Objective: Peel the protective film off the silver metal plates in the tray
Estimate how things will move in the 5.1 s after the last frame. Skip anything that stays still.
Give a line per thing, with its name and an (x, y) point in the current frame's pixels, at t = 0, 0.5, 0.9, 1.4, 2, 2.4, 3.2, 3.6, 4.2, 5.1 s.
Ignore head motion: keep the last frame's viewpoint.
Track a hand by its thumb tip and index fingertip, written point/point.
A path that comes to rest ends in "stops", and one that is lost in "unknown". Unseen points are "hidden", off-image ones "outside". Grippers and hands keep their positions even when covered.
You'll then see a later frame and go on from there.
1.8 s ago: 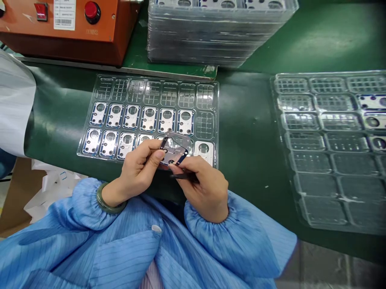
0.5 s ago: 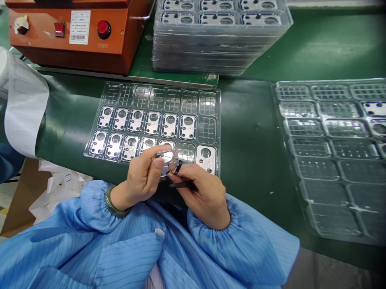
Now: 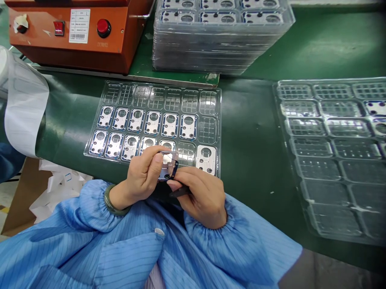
silver metal plate with dark blue film: (167, 165) (167, 165) (164, 163) (161, 163) (176, 181) (173, 170) (171, 180) (178, 177) (178, 165) (178, 165)
black tweezers: (180, 192) (176, 196) (190, 197) (186, 181) (207, 173) (201, 176) (197, 182) (212, 181) (218, 178) (216, 180)
left hand: (160, 157)/(171, 151) (161, 154)/(170, 151) (157, 153)/(166, 150) (152, 153)/(163, 149) (176, 168)/(179, 177) (166, 159)/(174, 165) (166, 164)/(169, 168) (168, 159)/(170, 165) (160, 156)/(168, 154) (163, 156)/(169, 156)
right hand: (169, 181)/(171, 181) (169, 178)/(173, 178) (177, 178)/(179, 171) (170, 172)/(169, 179) (184, 166)/(181, 174) (179, 168)/(181, 172) (174, 175)/(176, 177) (182, 171)/(182, 173) (190, 166)/(187, 174) (190, 167)/(187, 175)

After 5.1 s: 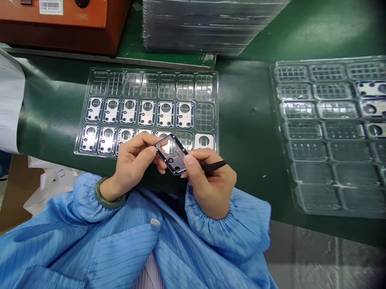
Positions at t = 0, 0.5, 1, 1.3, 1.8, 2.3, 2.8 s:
silver metal plate with dark blue film: (174, 154) (174, 152) (171, 150) (170, 150) (168, 145) (166, 145) (181, 148)
black tweezers: (213, 167) (210, 167) (199, 163) (197, 160) (203, 167) (196, 170) (249, 162)
left hand: (158, 146)/(164, 145) (157, 144)/(162, 144) (158, 139)/(164, 135) (156, 136)/(162, 134) (150, 133)/(156, 130) (151, 135)/(159, 130) (176, 138)/(179, 132)
right hand: (186, 156)/(183, 164) (184, 156)/(182, 162) (184, 155)/(179, 159) (181, 154)/(177, 160) (183, 159)/(178, 165) (181, 162)/(180, 162) (227, 147)/(225, 147)

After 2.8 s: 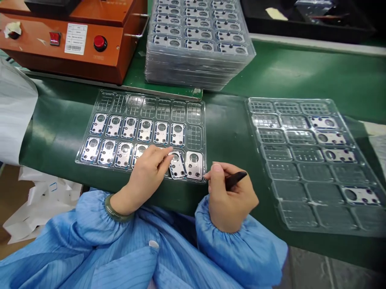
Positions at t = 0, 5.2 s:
silver metal plate with dark blue film: (176, 165) (176, 157)
left hand: (171, 156)/(174, 150) (72, 146)/(76, 144)

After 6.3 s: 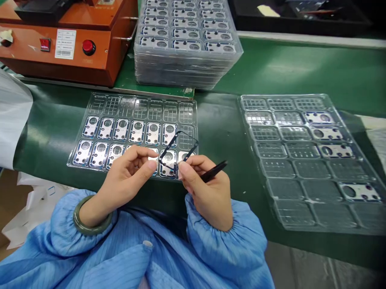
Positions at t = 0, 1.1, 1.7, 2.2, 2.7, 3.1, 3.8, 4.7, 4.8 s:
dark blue U-shaped film: (179, 150) (192, 166) stops
left hand: (157, 161)/(157, 157) (183, 172)/(182, 176) (182, 172)/(180, 176) (182, 172)/(179, 177) (183, 172)/(180, 177) stops
right hand: (180, 163)/(180, 167) (196, 170)/(200, 181) (196, 171)/(201, 182) (193, 171)/(199, 181) (193, 171)/(199, 182) (193, 170)/(199, 181) (193, 171)/(199, 182) (193, 175)/(195, 181) (193, 175)/(196, 181)

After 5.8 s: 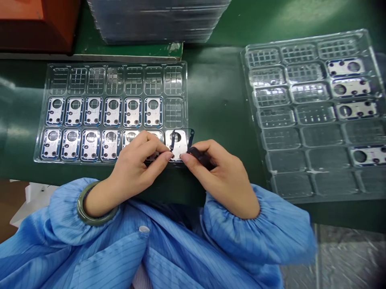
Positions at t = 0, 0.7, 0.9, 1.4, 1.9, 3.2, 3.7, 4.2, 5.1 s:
silver metal plate: (176, 144) (181, 130) (177, 129) (173, 133) (164, 141) (152, 155) (150, 154) (147, 152) (145, 149)
black tweezers: (201, 157) (208, 164) (199, 159) (192, 164) (182, 169) (172, 174) (174, 175) (167, 185) (183, 170)
dark blue U-shaped film: (182, 144) (180, 141) (180, 135) (174, 139) (164, 143) (156, 156) (154, 155) (152, 155) (149, 150)
left hand: (168, 154)/(167, 159) (162, 148)/(166, 132) (162, 147)/(164, 134) (157, 145)/(159, 145) (150, 143)/(153, 144) (140, 142)/(149, 137) (138, 140)/(146, 138) (139, 138)/(142, 139) (132, 133)/(138, 136)
right hand: (184, 155)/(189, 158) (181, 151)/(185, 155) (175, 150)/(180, 152) (170, 152)/(174, 157) (162, 160)/(166, 163) (155, 169)/(159, 174) (157, 170)/(158, 173) (153, 172)/(156, 170) (162, 160)/(160, 158)

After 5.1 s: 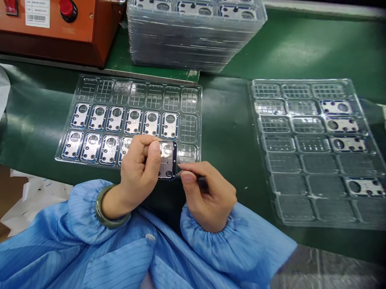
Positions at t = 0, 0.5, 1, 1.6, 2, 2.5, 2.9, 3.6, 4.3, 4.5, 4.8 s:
silver metal plate: (166, 160) (171, 167) (180, 184) (181, 187) (180, 188) (169, 172) (163, 175) (167, 156) (187, 157) (191, 161) (191, 166)
black tweezers: (201, 183) (198, 179) (217, 179) (215, 175) (210, 175) (197, 180) (190, 183) (199, 178) (233, 173) (232, 175) (232, 165)
dark blue U-shaped film: (171, 161) (176, 167) (183, 186) (184, 190) (183, 191) (174, 172) (167, 175) (170, 157) (191, 157) (194, 162) (194, 167)
left hand: (157, 144)/(161, 147) (166, 150)/(170, 154) (179, 166)/(182, 170) (183, 169)/(182, 173) (181, 168)/(181, 172) (173, 155)/(172, 157) (160, 158)/(166, 164) (156, 140)/(162, 139) (181, 145)/(177, 142) (188, 154)/(188, 150) (189, 159)/(189, 153)
right hand: (181, 172)/(178, 170) (177, 173)/(179, 182) (190, 171)/(188, 181) (189, 166)/(192, 183) (187, 167)/(191, 186) (177, 174)/(180, 185) (171, 178)/(173, 185) (179, 173)/(179, 179) (207, 161)/(204, 163) (208, 161)/(205, 163) (213, 154)/(210, 155)

